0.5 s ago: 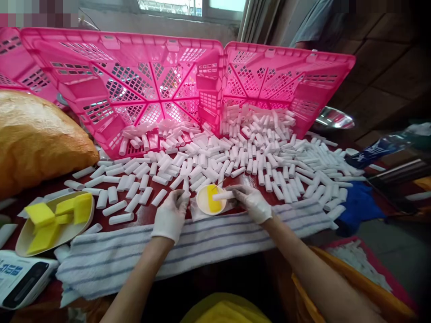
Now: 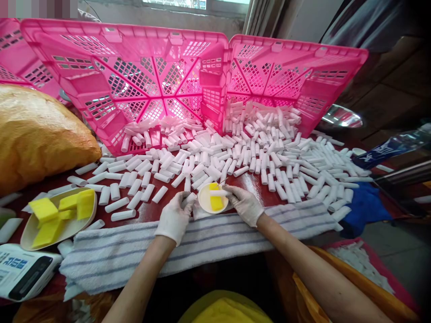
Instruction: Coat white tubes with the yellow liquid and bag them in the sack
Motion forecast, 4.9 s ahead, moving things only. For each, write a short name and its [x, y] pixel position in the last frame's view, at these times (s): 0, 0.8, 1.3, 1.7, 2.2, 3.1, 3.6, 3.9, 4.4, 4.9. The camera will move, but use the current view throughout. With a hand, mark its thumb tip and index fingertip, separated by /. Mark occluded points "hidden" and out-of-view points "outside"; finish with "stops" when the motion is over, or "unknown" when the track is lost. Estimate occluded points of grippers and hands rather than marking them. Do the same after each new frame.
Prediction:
white plastic tube: [220, 193] [221, 202] [226, 209] [226, 227] hidden hidden hidden hidden hidden hidden
white tube cap: [189, 199] [189, 203] [194, 210] [214, 228] hidden hidden hidden hidden hidden hidden
white plastic tube: hidden hidden hidden hidden hidden [270, 186] [221, 193] [220, 199] [220, 202] [224, 212]
white tube cap: hidden hidden hidden hidden hidden [172, 202] [183, 203] [187, 202] [189, 204] [204, 215]
left hand: [193, 200]/[190, 195] [194, 202]/[190, 197] [202, 212]/[197, 205] [217, 222]/[216, 222] [208, 209]/[203, 203] [176, 202]/[174, 196] [189, 203]/[187, 197] [191, 203]/[188, 196] [193, 206]/[190, 198] [207, 217]/[204, 208]
right hand: [228, 194]/[223, 187] [227, 204]/[223, 199] [229, 211]/[230, 208] [232, 214]/[232, 219] unknown

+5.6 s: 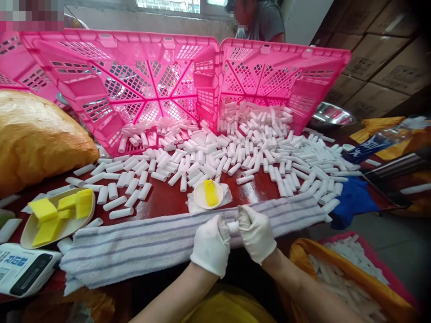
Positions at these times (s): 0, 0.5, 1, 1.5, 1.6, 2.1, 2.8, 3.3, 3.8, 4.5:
white plastic tube: [236, 228] [307, 240] hidden hidden hidden hidden hidden hidden hidden hidden
white tube cap: [228, 230] [289, 241] hidden hidden hidden hidden hidden hidden hidden hidden
white plastic tube: [245, 179] [245, 179] [240, 179] [236, 179] [228, 185] [214, 188] [216, 195] [215, 200] [218, 204] [227, 205]
white tube cap: hidden hidden hidden hidden hidden hidden hidden [163, 189] [167, 184] [198, 203]
white plastic tube: hidden hidden hidden [169, 187] [174, 194] [184, 196] stops
white tube cap: hidden hidden hidden hidden hidden hidden hidden [153, 207] [146, 214] [146, 214]
left hand: [224, 217]/[227, 230] [213, 201]/[215, 196] [183, 189]/[184, 183] [178, 191]/[176, 181] [179, 189]/[177, 182] [168, 179]/[168, 175] [176, 192]/[176, 186] [156, 206]/[154, 195] [169, 185]/[168, 183] [200, 202]/[202, 193]
right hand: [243, 213]/[242, 227] [293, 217]/[286, 222] unknown

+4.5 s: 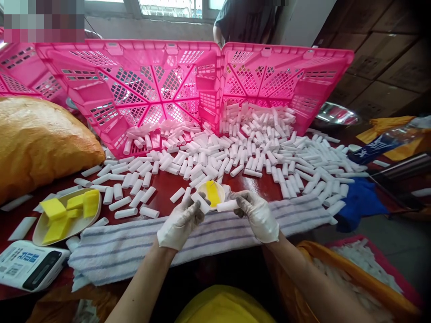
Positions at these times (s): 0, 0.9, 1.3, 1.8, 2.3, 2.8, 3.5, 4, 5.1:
white plastic tube: [228, 205] [247, 241] hidden hidden hidden hidden hidden hidden hidden
white tube cap: [200, 203] [240, 237] hidden hidden hidden hidden hidden hidden hidden
white plastic tube: [187, 194] [187, 194] [187, 194] [184, 187] [250, 194] [235, 185] [218, 188] [217, 196] [222, 207]
white tube cap: [150, 212] [150, 212] [146, 215] [167, 204] [177, 202] [187, 197] [189, 190] [183, 193] [202, 210]
left hand: [201, 201]/[204, 193] [239, 224]/[244, 234] [149, 214]/[159, 205] [173, 203]/[171, 199] [182, 203]/[180, 196] [191, 201]/[190, 194] [192, 196]/[191, 190] [189, 196]/[187, 192] [212, 214]/[207, 207]
right hand: [236, 197]/[233, 199] [258, 220]/[256, 228] [237, 211]/[231, 210] [184, 196]/[183, 196] [259, 200]/[252, 192] [244, 190]/[247, 179] [224, 187]/[220, 185] [222, 197]/[217, 194] [230, 196]/[228, 201]

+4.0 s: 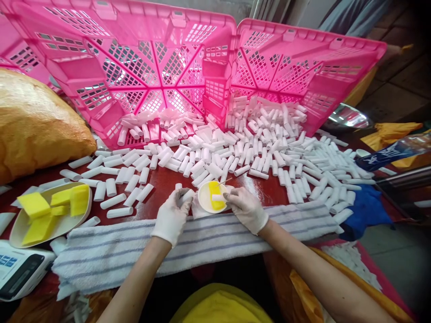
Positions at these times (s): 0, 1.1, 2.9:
white plastic tube: [221, 197] [227, 211] hidden
white tube cap: [187, 196] [208, 219] hidden
left hand: [191, 197]/[188, 191] [218, 221]/[211, 211] [313, 230]/[315, 226]
right hand: [227, 200]/[221, 196] [238, 201]/[234, 206] [363, 159]/[364, 163]

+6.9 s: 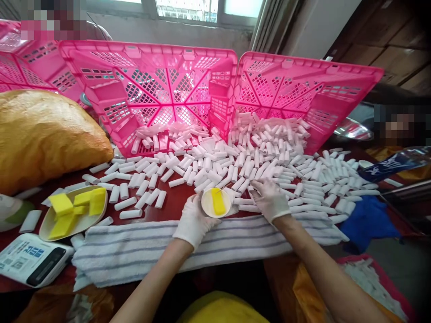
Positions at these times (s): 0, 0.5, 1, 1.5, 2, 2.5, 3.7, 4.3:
thin metal pick: hidden [224, 190] [231, 188] [231, 209] [226, 201] [231, 200] [230, 205] [220, 201]
right hand: [249, 191]/[246, 187] [227, 178]/[224, 186] [249, 178]/[240, 184] [244, 206]/[238, 207] [234, 200]/[230, 201] [243, 193]/[239, 197] [241, 208]/[236, 206] [232, 200]/[228, 201]

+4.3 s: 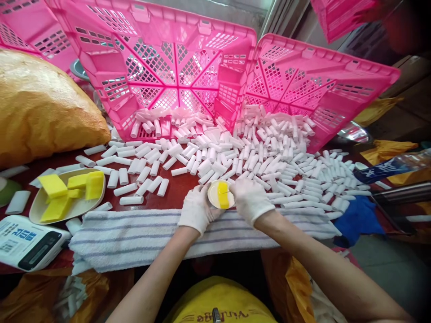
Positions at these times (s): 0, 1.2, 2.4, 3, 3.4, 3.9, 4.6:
white plastic tube: hidden hidden hidden [267, 193] [230, 193] [232, 198] [238, 209]
white tube cap: hidden hidden [197, 173] [190, 186] [192, 193] [199, 203] [204, 205]
left hand: [224, 207]/[210, 182] [224, 206]/[210, 183] [196, 177]/[198, 167] [194, 191]/[191, 182] [200, 195]/[195, 189] [209, 204]/[198, 199] [215, 208]/[207, 201]
right hand: [238, 192]/[234, 193] [242, 196]/[240, 197] [260, 187]/[260, 187] [263, 196]/[260, 191] [238, 194]/[234, 190] [235, 202]/[235, 191] [243, 209]/[243, 206]

